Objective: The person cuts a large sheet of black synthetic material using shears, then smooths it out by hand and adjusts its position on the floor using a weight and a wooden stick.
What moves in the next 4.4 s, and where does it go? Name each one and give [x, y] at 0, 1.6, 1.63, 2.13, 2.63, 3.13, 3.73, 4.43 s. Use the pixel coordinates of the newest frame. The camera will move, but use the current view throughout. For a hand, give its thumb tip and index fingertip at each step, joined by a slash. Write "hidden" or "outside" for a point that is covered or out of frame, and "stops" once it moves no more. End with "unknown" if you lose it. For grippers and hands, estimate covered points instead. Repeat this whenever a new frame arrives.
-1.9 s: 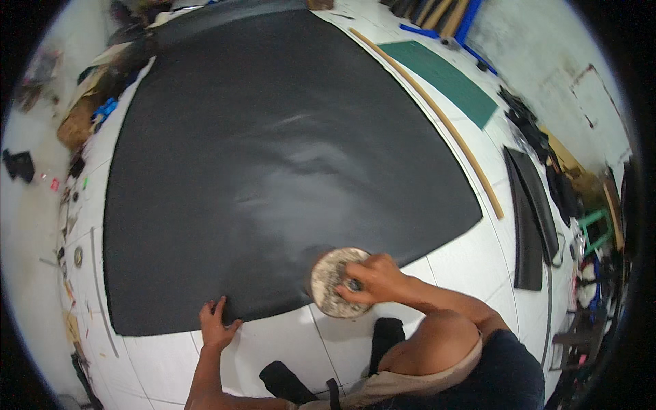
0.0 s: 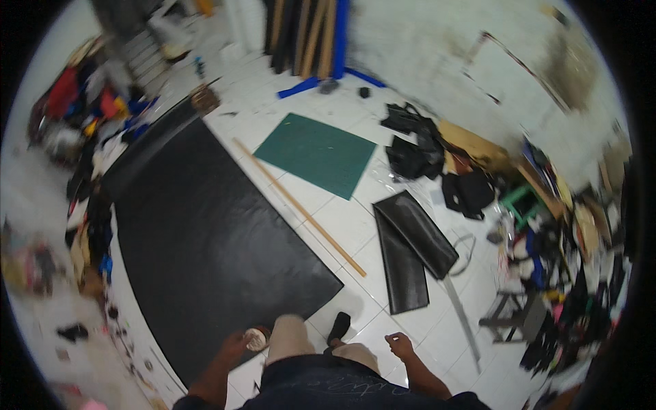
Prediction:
left hand: [249, 337]/[249, 337] [272, 165]/[271, 175] [273, 164]/[273, 173] [213, 121]/[216, 126] [226, 98]/[227, 105] [248, 77]/[249, 82] [226, 122]/[225, 129] [222, 161]/[225, 168]
right hand: [385, 339]/[389, 341] [377, 88]/[381, 91] [369, 84]/[372, 87] [255, 79]/[256, 81] [216, 80]/[215, 83] [226, 70]/[229, 71] [211, 148]/[205, 155] [202, 150]/[195, 154]

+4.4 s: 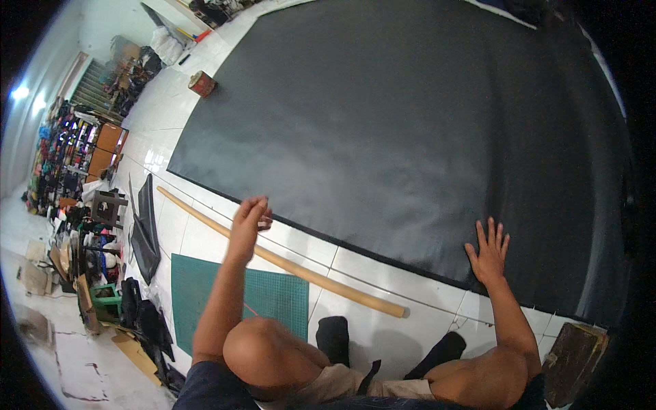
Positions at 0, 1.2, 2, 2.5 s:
long wooden stick: [259, 251] [335, 200] [531, 142] [416, 108]
left hand: [269, 211]/[267, 205] [311, 219]/[289, 205] [306, 229]/[288, 212] [305, 233]/[286, 219]
right hand: [465, 247]/[478, 224] [459, 255]/[463, 237] [541, 237]/[545, 238] [467, 197]/[475, 184]

